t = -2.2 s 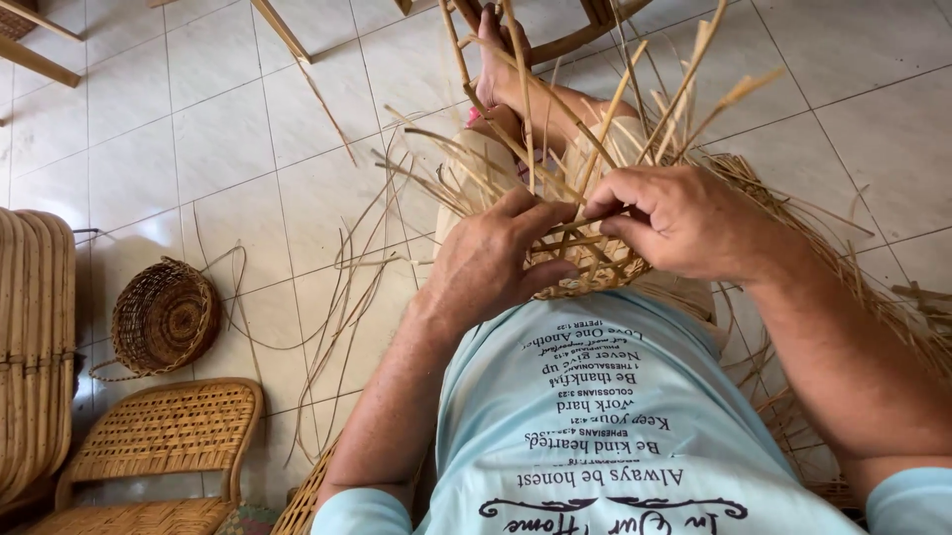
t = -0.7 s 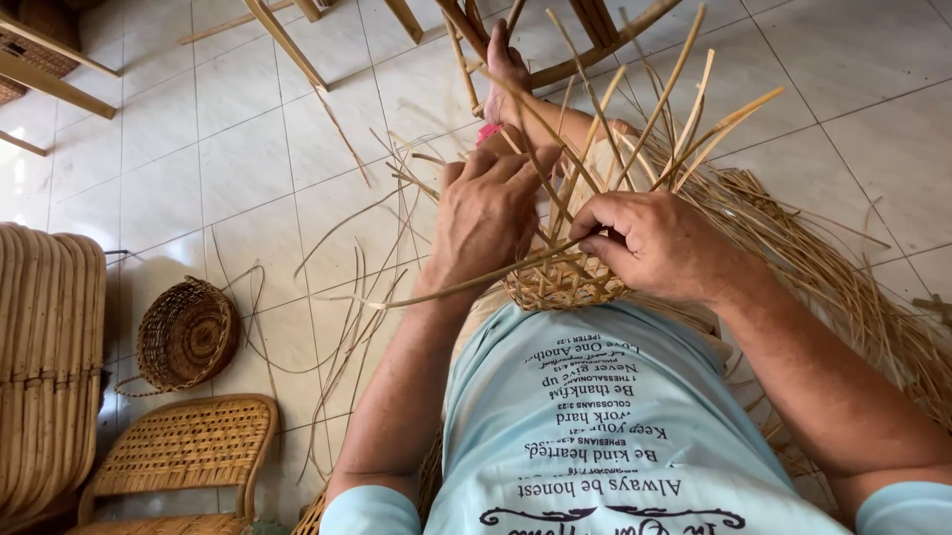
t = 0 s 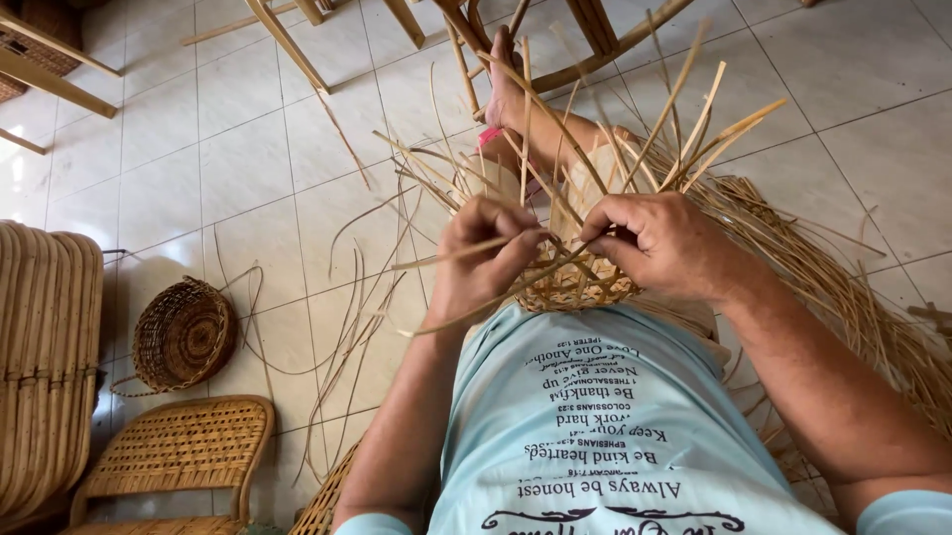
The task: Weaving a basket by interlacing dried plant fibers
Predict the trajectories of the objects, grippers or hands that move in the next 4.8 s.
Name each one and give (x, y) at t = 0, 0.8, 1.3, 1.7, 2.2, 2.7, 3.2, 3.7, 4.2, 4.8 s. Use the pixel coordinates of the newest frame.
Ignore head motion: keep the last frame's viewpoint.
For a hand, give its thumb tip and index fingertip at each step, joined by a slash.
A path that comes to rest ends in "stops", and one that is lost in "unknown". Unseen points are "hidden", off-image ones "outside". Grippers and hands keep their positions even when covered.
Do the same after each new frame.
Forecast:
partly woven rattan basket: (573, 267) (569, 269) (570, 273) (574, 275) (582, 273) (587, 275) (593, 270) (600, 272) (595, 276) (592, 280)
left hand: (540, 235)/(519, 238) (516, 408)/(560, 355) (564, 259)/(555, 238) (554, 252)/(552, 244) (577, 296)/(559, 250) (585, 309)/(571, 252) (587, 304)/(571, 239) (595, 307)/(585, 238) (588, 251)/(577, 261) (588, 280)/(585, 251)
right hand: (592, 246)/(589, 241) (592, 250)/(586, 242) (585, 252)/(584, 249) (587, 244)/(580, 244) (588, 252)/(584, 244) (585, 227)/(595, 246) (610, 250)/(599, 236) (618, 243)/(594, 217) (608, 245)/(594, 238) (611, 248)/(568, 213)

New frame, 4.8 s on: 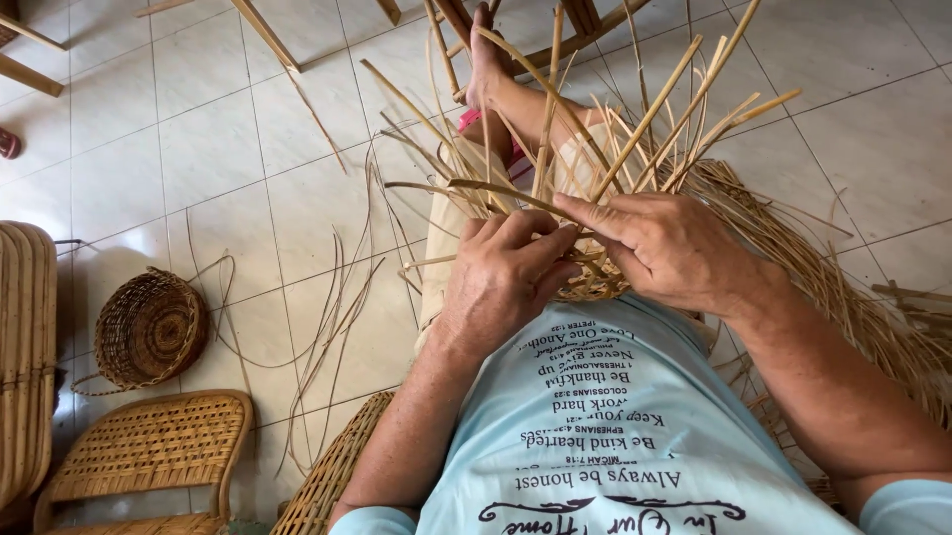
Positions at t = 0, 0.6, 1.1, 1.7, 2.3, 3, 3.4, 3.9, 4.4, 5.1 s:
partly woven rattan basket: (585, 263) (567, 235) (563, 251) (554, 255) (555, 258) (552, 261) (547, 266) (538, 257) (543, 260) (545, 262)
left hand: (581, 263)/(577, 233) (570, 250)/(565, 226) (576, 253)/(569, 221) (541, 273)/(519, 229) (538, 267)/(534, 222) (541, 261)/(549, 222) (535, 256)/(533, 243) (533, 312)/(531, 293) (548, 192)/(550, 134) (469, 170)/(464, 109)
right hand: (603, 230)/(560, 194) (620, 256)/(630, 188) (580, 238)/(560, 197) (594, 227)/(572, 214) (599, 247)/(582, 219) (566, 241)/(554, 229) (565, 245)/(550, 238) (568, 240)/(560, 231) (567, 243)/(558, 236) (565, 254)/(565, 240)

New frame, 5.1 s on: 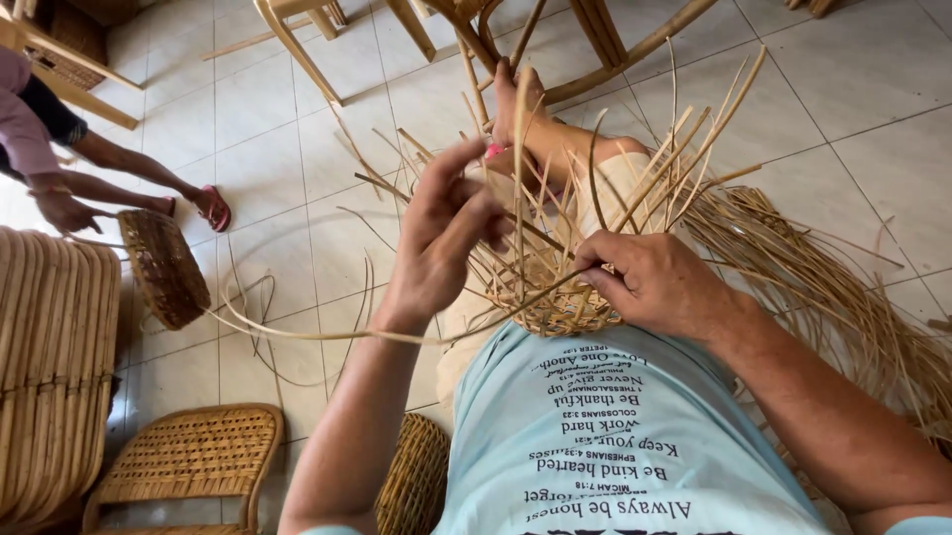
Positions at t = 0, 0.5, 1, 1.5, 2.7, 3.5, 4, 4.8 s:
partly woven rattan basket: (561, 288) (555, 289) (582, 289) stops
left hand: (488, 202)/(484, 147) (498, 396)/(539, 388) (574, 307)/(564, 248) (538, 310)/(556, 252) (567, 292)/(568, 245) (547, 264)/(559, 258) (575, 272)/(567, 266) (573, 275)/(563, 259)
right hand: (583, 281)/(582, 267) (584, 280)/(582, 265) (587, 272)/(588, 262) (572, 245)/(573, 234) (582, 244)/(584, 248) (595, 246)/(581, 252) (577, 257)/(558, 249) (592, 259)/(564, 246)

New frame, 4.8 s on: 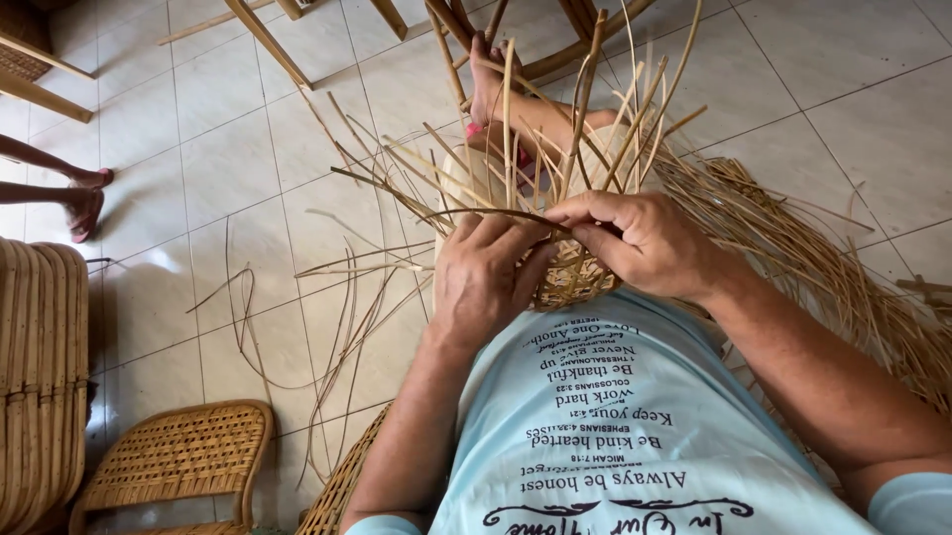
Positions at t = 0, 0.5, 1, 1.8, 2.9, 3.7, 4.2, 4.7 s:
partly woven rattan basket: (570, 265) (566, 267) (579, 264) (571, 257) (572, 256) (569, 262) (568, 262) (561, 246)
left hand: (561, 251)/(550, 235) (559, 276)/(553, 239) (560, 270)/(557, 242) (559, 298)/(548, 227) (573, 276)/(548, 232) (571, 279)/(555, 233) (551, 271)/(561, 232) (549, 344)/(538, 307)
right hand: (579, 234)/(550, 222) (565, 281)/(550, 211) (601, 266)/(608, 209) (613, 273)/(653, 186) (600, 240)/(578, 215) (593, 244)/(573, 223) (592, 251)/(568, 231) (584, 220)/(584, 216)

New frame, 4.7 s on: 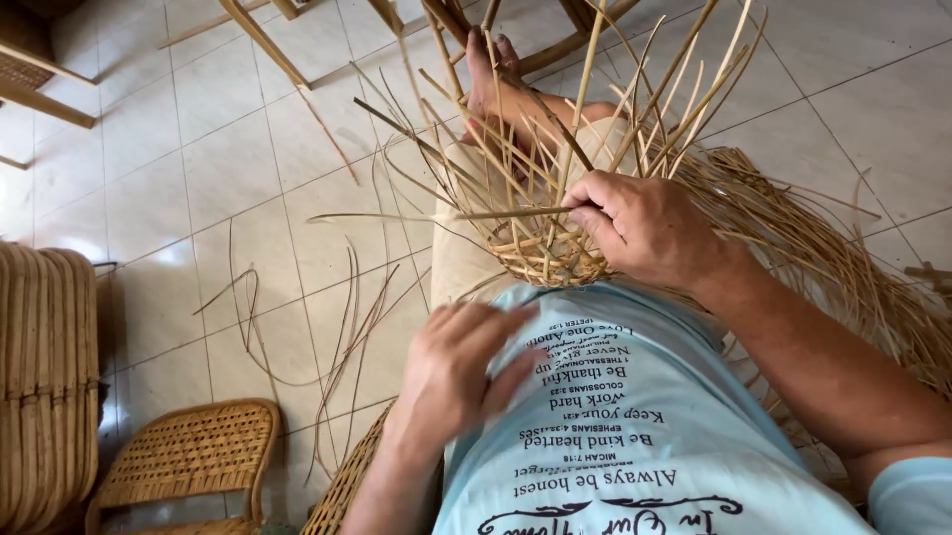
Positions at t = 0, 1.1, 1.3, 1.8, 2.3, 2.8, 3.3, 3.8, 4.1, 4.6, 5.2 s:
partly woven rattan basket: (552, 241) (538, 250) (534, 258) (541, 259) (565, 255) (567, 248) (574, 253) (573, 255) (575, 257) (586, 264) (579, 265)
left hand: (537, 341)/(526, 304) (443, 245)/(439, 217) (484, 319)/(488, 312) (473, 404)/(414, 261) (557, 263)/(536, 223) (569, 269)/(541, 209) (567, 262)/(551, 227) (559, 247)/(547, 223) (559, 247)/(549, 225) (573, 252)/(561, 240) (568, 233)/(558, 225)
right hand: (575, 214)/(575, 210) (555, 222)/(556, 221) (552, 227)/(553, 227) (556, 228)/(556, 226) (566, 224)/(554, 221) (550, 199)/(564, 214) (563, 192)/(562, 209) (575, 215)/(566, 206) (583, 228)/(567, 194) (569, 212)/(556, 215) (586, 218)/(547, 180)

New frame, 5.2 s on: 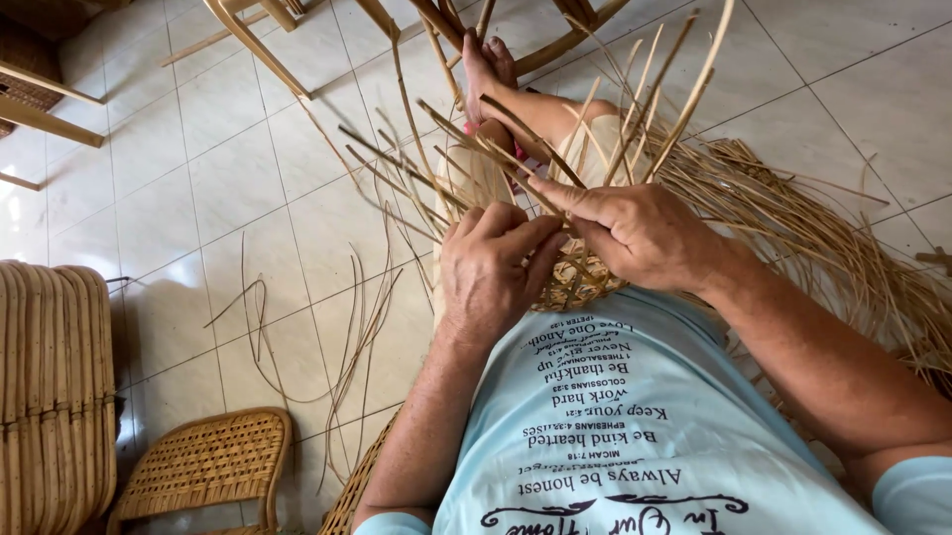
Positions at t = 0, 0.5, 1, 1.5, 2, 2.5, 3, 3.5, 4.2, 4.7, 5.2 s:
partly woven rattan basket: (574, 267) (569, 257) (570, 247) (563, 256) (552, 245) (561, 254) (566, 247) (540, 256) (549, 262) (560, 258) (549, 257)
left hand: (562, 236)/(552, 228) (567, 285)/(551, 224) (564, 296)/(522, 217) (546, 263)/(541, 233) (570, 301)/(543, 249) (575, 281)/(563, 234) (547, 205)/(561, 205) (580, 190)/(574, 157) (503, 262)/(511, 239) (467, 284)/(506, 231) (580, 344)/(568, 281)
right hand: (579, 220)/(538, 185) (608, 198)/(603, 131) (605, 280)/(600, 204) (586, 243)/(565, 211) (583, 213)/(562, 197) (580, 228)/(566, 220) (570, 216)/(565, 210) (561, 238)/(560, 233) (565, 255)/(561, 241) (575, 248)/(573, 241) (572, 240)/(567, 233)

